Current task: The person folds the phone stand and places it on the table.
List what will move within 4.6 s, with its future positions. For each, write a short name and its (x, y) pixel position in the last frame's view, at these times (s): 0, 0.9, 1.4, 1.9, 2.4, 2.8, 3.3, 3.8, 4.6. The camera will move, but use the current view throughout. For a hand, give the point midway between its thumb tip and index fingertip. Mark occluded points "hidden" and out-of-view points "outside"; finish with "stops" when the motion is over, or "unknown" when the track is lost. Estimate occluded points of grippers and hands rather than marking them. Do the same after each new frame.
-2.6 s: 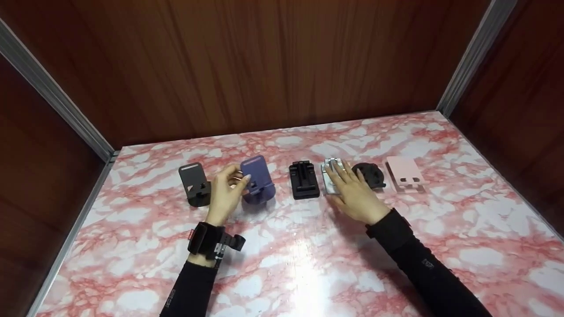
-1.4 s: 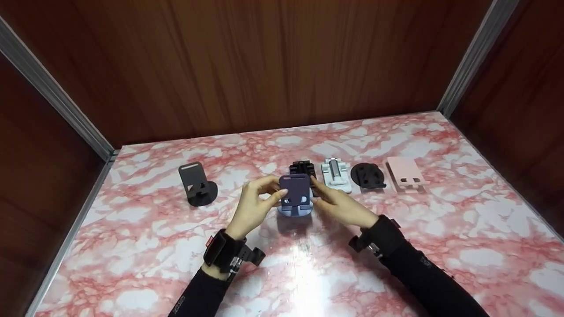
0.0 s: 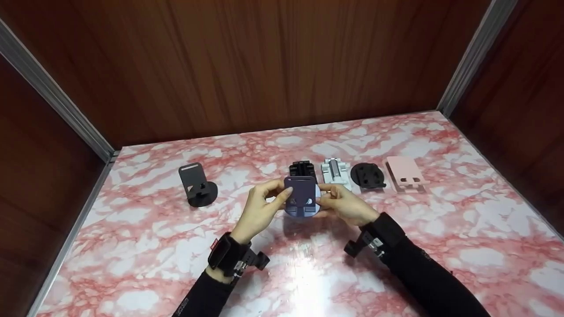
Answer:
left hand: (296, 190) (297, 197) (293, 196) (294, 199) (295, 201) (296, 202) (292, 186) (298, 188) (300, 191)

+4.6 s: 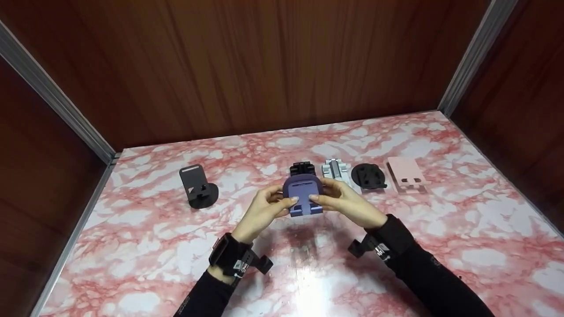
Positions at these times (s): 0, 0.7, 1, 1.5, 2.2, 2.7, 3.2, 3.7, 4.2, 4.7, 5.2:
purple phone stand: (303, 194) (304, 197) (304, 198) (304, 200) (298, 195) (278, 183) (276, 186) stops
left hand: (300, 192) (301, 195) (301, 196) (302, 197) (295, 192) (276, 182) (274, 183) (269, 183) (265, 180) (265, 174) (266, 180)
right hand: (317, 186) (314, 191) (314, 193) (313, 195) (321, 180) (340, 176) (342, 179) (341, 182) unknown

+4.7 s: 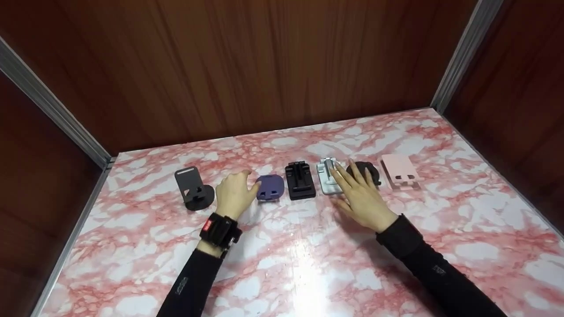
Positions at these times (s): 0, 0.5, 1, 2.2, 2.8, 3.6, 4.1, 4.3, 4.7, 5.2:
dark gray phone stand with slotted plate: (193, 188) (193, 188) (193, 188) (193, 187) (194, 192) (209, 189) (242, 189) (255, 185) (289, 182) (295, 188)
left hand: (260, 174) (261, 180) (247, 184) (185, 175) (190, 188) (203, 182) (238, 180) (251, 177) (283, 175) (291, 183)

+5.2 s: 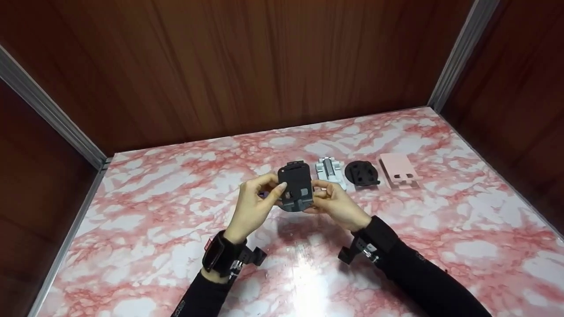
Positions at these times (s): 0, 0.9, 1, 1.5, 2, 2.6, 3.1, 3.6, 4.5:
left hand: (291, 184) (285, 186) (285, 186) (286, 190) (288, 193) (288, 197) (288, 191) (294, 179) (296, 182)
right hand: (308, 189) (311, 198) (311, 198) (312, 195) (314, 191) (313, 191) (315, 189) (315, 180) (315, 183)

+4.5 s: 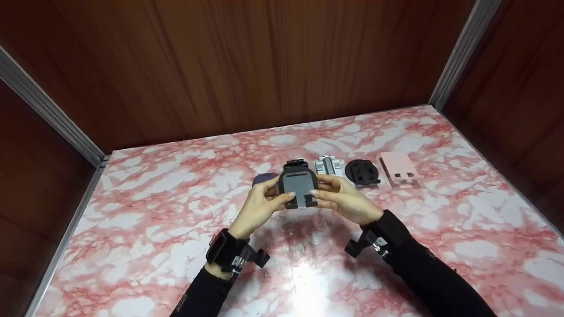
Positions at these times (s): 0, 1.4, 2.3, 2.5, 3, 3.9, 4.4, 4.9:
dark gray phone stand with slotted plate: (298, 187) (299, 191) (298, 193) (298, 193) (283, 176) (236, 179) (231, 188) hidden
left hand: (296, 181) (298, 191) (299, 192) (298, 192) (278, 176) (233, 175) (231, 184) unknown

